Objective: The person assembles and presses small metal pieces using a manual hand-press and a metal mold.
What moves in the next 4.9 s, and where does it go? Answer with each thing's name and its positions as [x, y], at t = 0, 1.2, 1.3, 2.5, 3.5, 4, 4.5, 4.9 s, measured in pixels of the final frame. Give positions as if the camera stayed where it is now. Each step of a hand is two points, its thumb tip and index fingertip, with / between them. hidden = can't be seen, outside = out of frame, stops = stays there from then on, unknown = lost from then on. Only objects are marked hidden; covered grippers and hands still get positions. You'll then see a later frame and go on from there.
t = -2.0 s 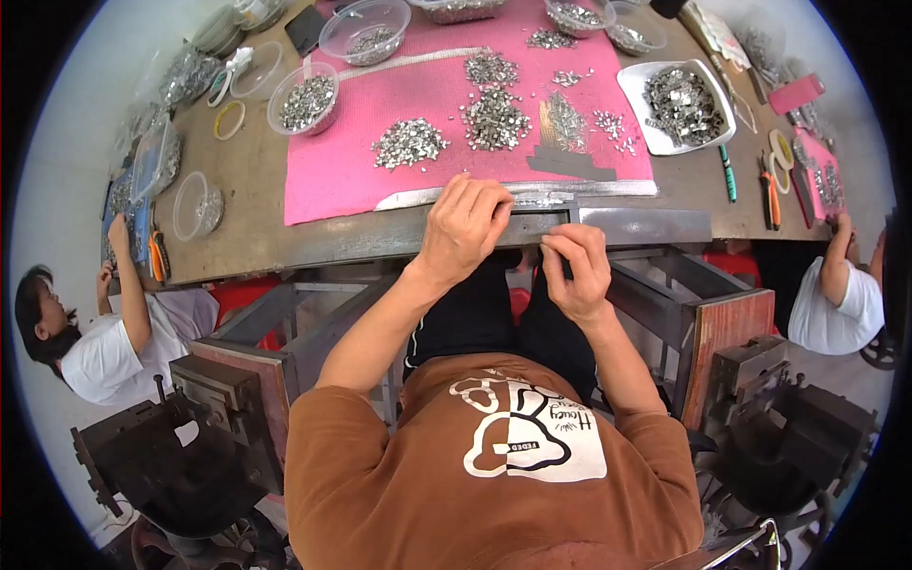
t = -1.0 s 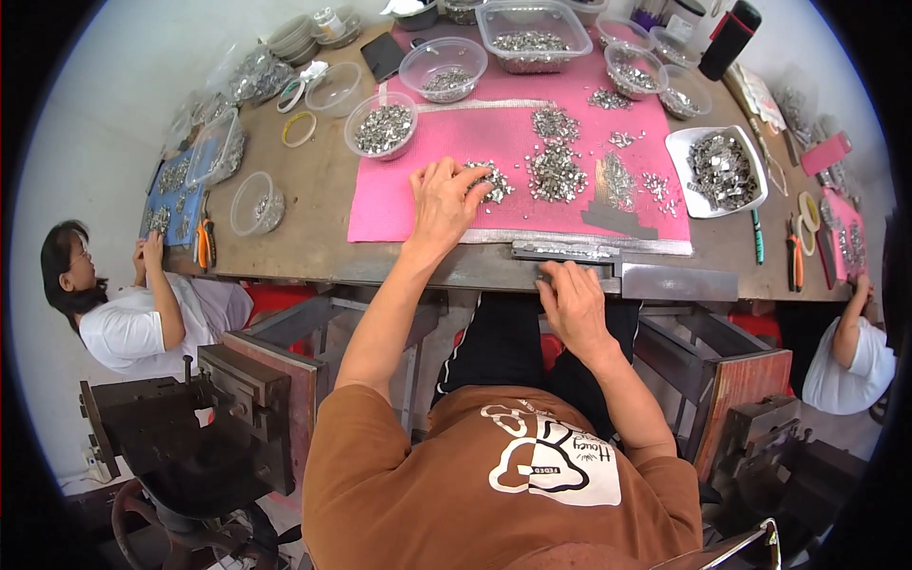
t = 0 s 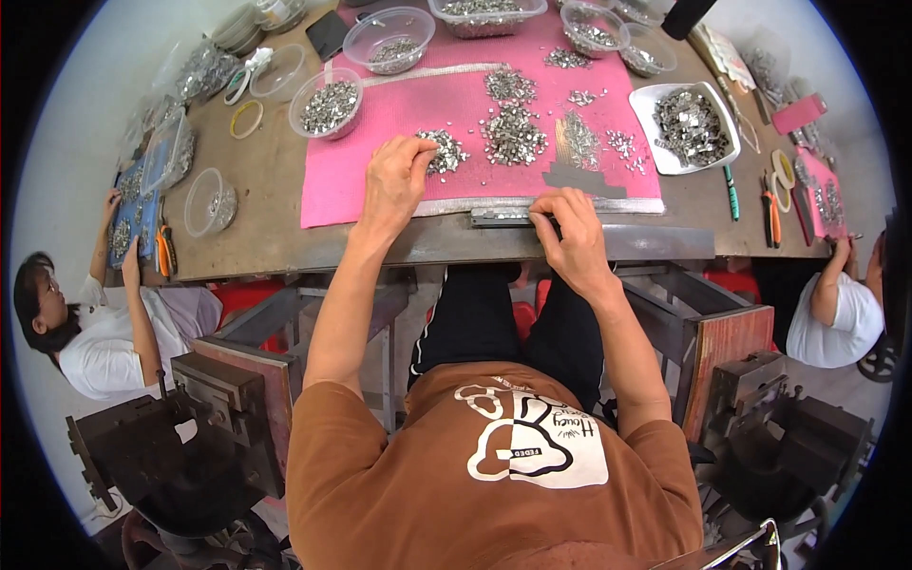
dark metal mold base: [524, 222] [525, 221] [525, 221] [548, 223] [540, 222] [548, 222] [556, 222] [536, 220]
narrow silver mold bar: [516, 215] [502, 214] [502, 214] [548, 216] hidden hidden hidden [536, 213]
left hand: [430, 153]/[430, 148] [449, 192]/[454, 184] [450, 194]/[454, 185] [530, 216]/[530, 210] [535, 229]/[534, 208] [536, 228]/[537, 211] [539, 231]/[539, 214] [533, 227]/[529, 203]
right hand: [537, 216]/[539, 209] [494, 185]/[497, 182] [504, 183]/[507, 181] [573, 216]/[570, 205] [467, 128]/[463, 124] [440, 128]/[447, 125] [477, 123]/[479, 132] [551, 211]/[558, 211]

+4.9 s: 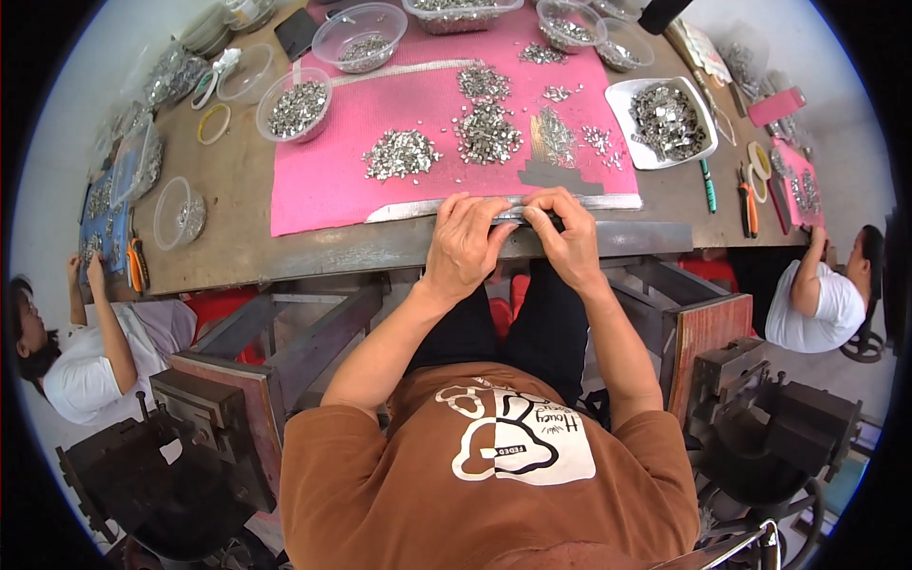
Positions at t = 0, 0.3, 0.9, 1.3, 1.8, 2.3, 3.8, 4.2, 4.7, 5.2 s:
dark metal mold base: [512, 219] [511, 222] [503, 221] [515, 223] [518, 220] [523, 219] [511, 218] [525, 218] [532, 217] [534, 218]
narrow silver mold bar: [512, 212] [511, 215] [504, 214] [516, 217] [522, 214] [523, 211] [513, 210] [527, 212] [532, 210] [535, 211]
left hand: [508, 227]/[504, 202] [509, 228]/[504, 203] [503, 226]/[500, 204] [507, 230]/[515, 204] [509, 227]/[512, 202] [509, 227]/[515, 210] [519, 177]/[523, 174] [510, 213]/[508, 208] [515, 214]/[514, 208] [519, 222]/[523, 213]
right hand: [527, 210]/[533, 209] [528, 210]/[531, 210] [514, 216]/[524, 214] [535, 211]/[539, 206] [585, 166]/[586, 159] [540, 212]/[544, 209] [540, 216]/[537, 201] [544, 213]/[542, 195] [552, 209]/[546, 196] [552, 210]/[545, 199]

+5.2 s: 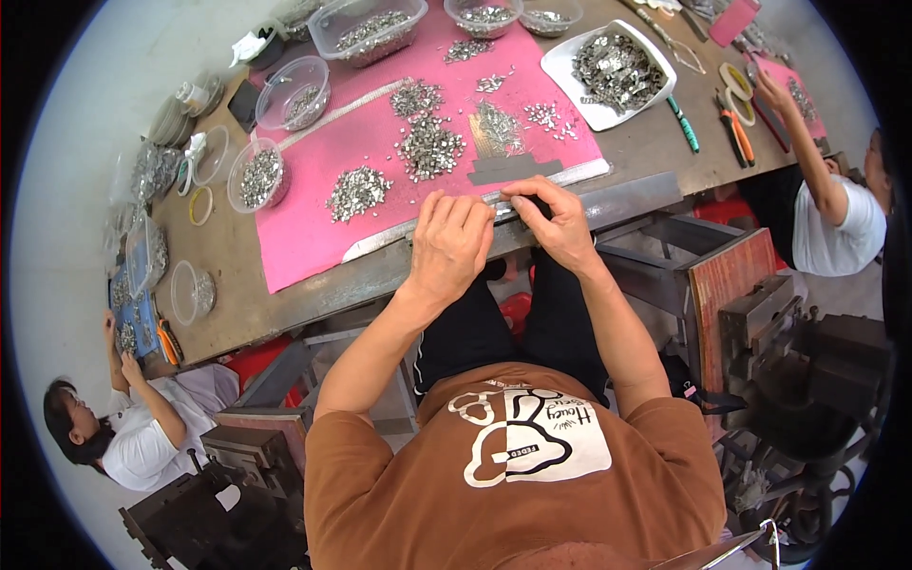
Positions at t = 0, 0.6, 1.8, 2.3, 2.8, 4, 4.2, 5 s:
dark metal mold base: [500, 214] [472, 234] [750, 323] [757, 329] [759, 329] [762, 327] [755, 336] [678, 264]
narrow silver mold bar: [499, 207] [470, 224] [752, 329] [759, 334] [768, 327] [764, 332] [758, 338] [684, 258]
large iron press handwheel: [816, 482] [816, 482] [816, 482] [818, 494] [813, 496] [804, 491] [799, 495] [807, 474]
left hand: [487, 221]/[487, 212] [423, 238]/[415, 221] [763, 314]/[771, 303] [732, 365]/[765, 310] [741, 366]/[771, 320] [779, 298]/[794, 279] [767, 317]/[790, 305] [655, 262]/[665, 244]
right hand: [517, 200]/[508, 191] [519, 249]/[520, 207] [742, 374]/[757, 380] [757, 520]/[751, 525] unknown

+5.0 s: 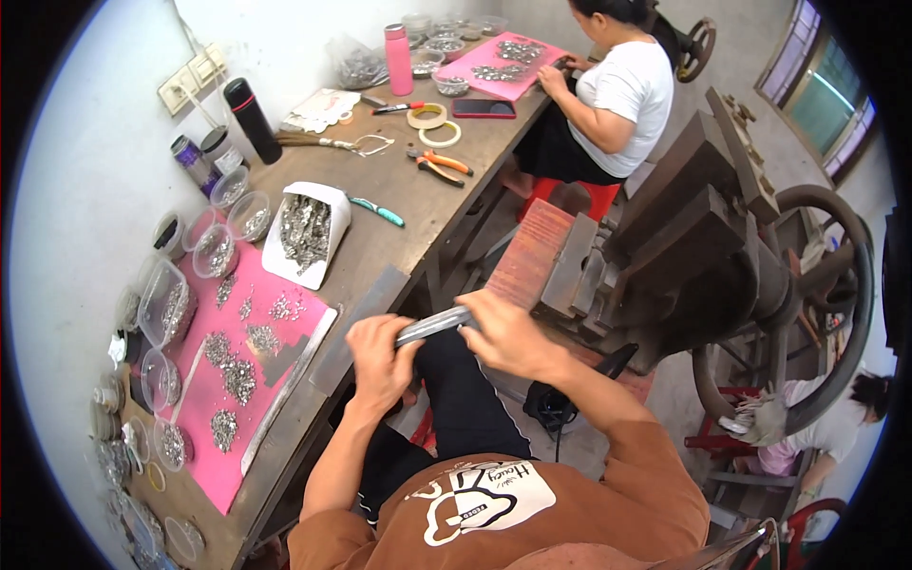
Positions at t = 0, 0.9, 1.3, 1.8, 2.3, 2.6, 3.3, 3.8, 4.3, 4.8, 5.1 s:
dark metal mold base: [433, 329] [294, 396] [293, 400] [286, 412] [282, 414] [282, 413] [281, 408] stops
narrow silver mold bar: [432, 322] [295, 388] [295, 391] [264, 477] [263, 468] stops
pressed strip of metal links: hidden hidden hidden [289, 405] [289, 403] [277, 402] [300, 271] stops
left hand: [416, 343]/[407, 328] [290, 415]/[278, 404] [301, 410]/[284, 400] [262, 487]/[256, 475] [298, 422]/[265, 414] [300, 418]/[259, 410] [299, 419]/[264, 411] [295, 339]/[285, 315] [290, 339]/[286, 331] [302, 329]/[299, 325] [291, 342]/[289, 338]
right hand: [464, 338]/[461, 302] [315, 388]/[293, 364] [314, 392]/[293, 362] [314, 391]/[299, 366] [307, 380]/[295, 371] [295, 366]/[284, 365] [316, 311]/[302, 291] [334, 347]/[316, 337] [322, 320]/[317, 318] stops

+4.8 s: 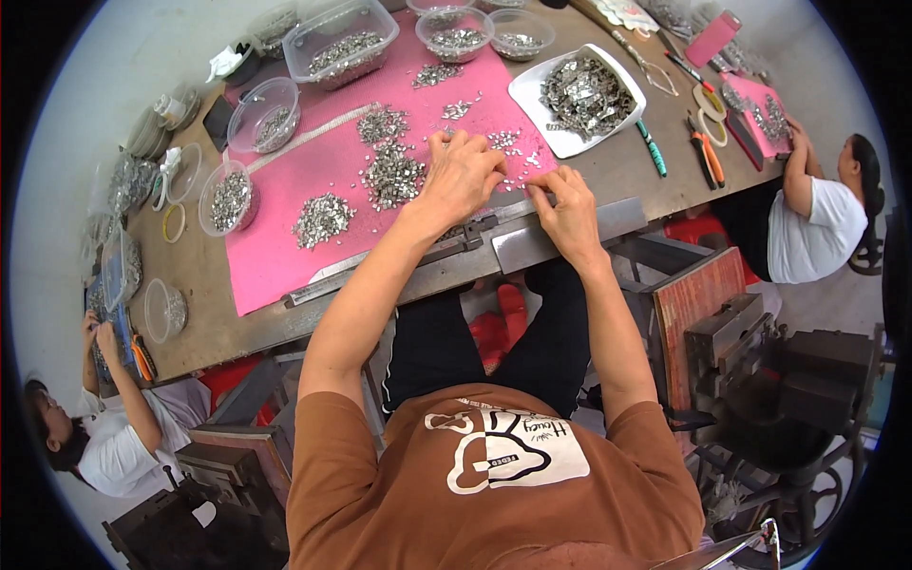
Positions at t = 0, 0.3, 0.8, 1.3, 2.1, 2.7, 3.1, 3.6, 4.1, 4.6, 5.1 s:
dark metal mold base: [449, 242] [449, 242] [449, 242] [449, 242] [449, 242] [437, 248] [439, 247] [418, 253] stops
left hand: [498, 176]/[498, 170] [484, 181]/[485, 176] [443, 239]/[440, 233] [489, 200]/[491, 191] [436, 228]/[434, 224] [433, 237]/[437, 227] [460, 238]/[442, 219] [421, 274]/[392, 243] [421, 271]/[394, 246] [415, 276]/[388, 252] [419, 270]/[394, 245]
right hand: [531, 188]/[533, 184] [524, 190]/[526, 185] [532, 185]/[533, 180] [534, 194]/[536, 188] [492, 224]/[491, 215] [468, 240]/[460, 229] [492, 199]/[487, 191] [483, 104]/[479, 100] [500, 163]/[501, 162] [484, 206]/[493, 200] [467, 229]/[471, 226]

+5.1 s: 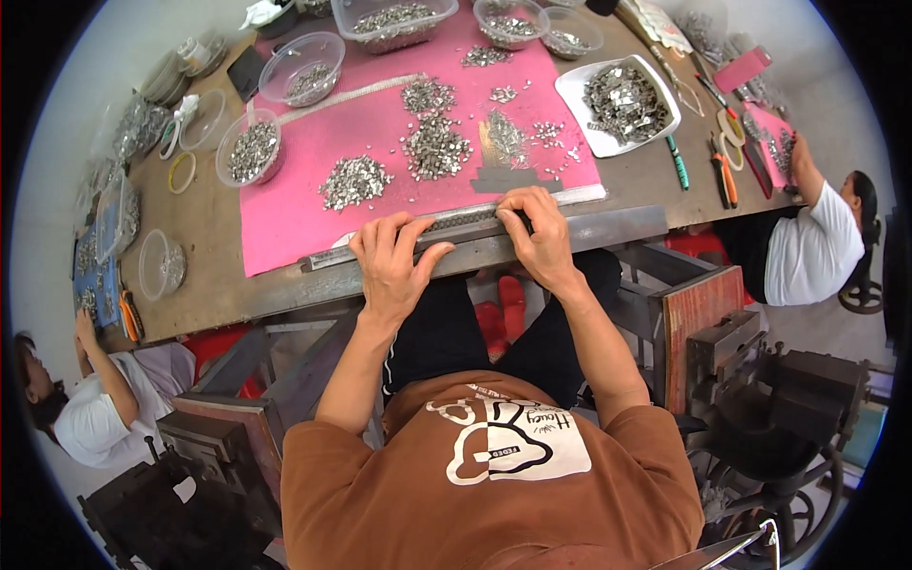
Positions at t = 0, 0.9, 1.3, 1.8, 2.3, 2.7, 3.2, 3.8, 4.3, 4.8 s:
dark metal mold base: [462, 225] [458, 228] [451, 227] [421, 238] stops
left hand: [447, 248]/[427, 218] [439, 250]/[416, 221] [434, 248]/[411, 219] [372, 209]/[367, 205] [376, 208]/[372, 204] [374, 210]/[369, 204] [377, 211]/[371, 205] [375, 209]/[371, 208] [422, 224]/[419, 220] [418, 226]/[416, 218]
right hand: [502, 213]/[508, 210] [506, 213]/[510, 210] [506, 212]/[507, 204] [420, 198]/[421, 194] [439, 226]/[445, 219] [436, 215]/[430, 203] [428, 212]/[404, 196] [445, 191]/[439, 185] [439, 188]/[441, 183] [453, 228]/[458, 221]

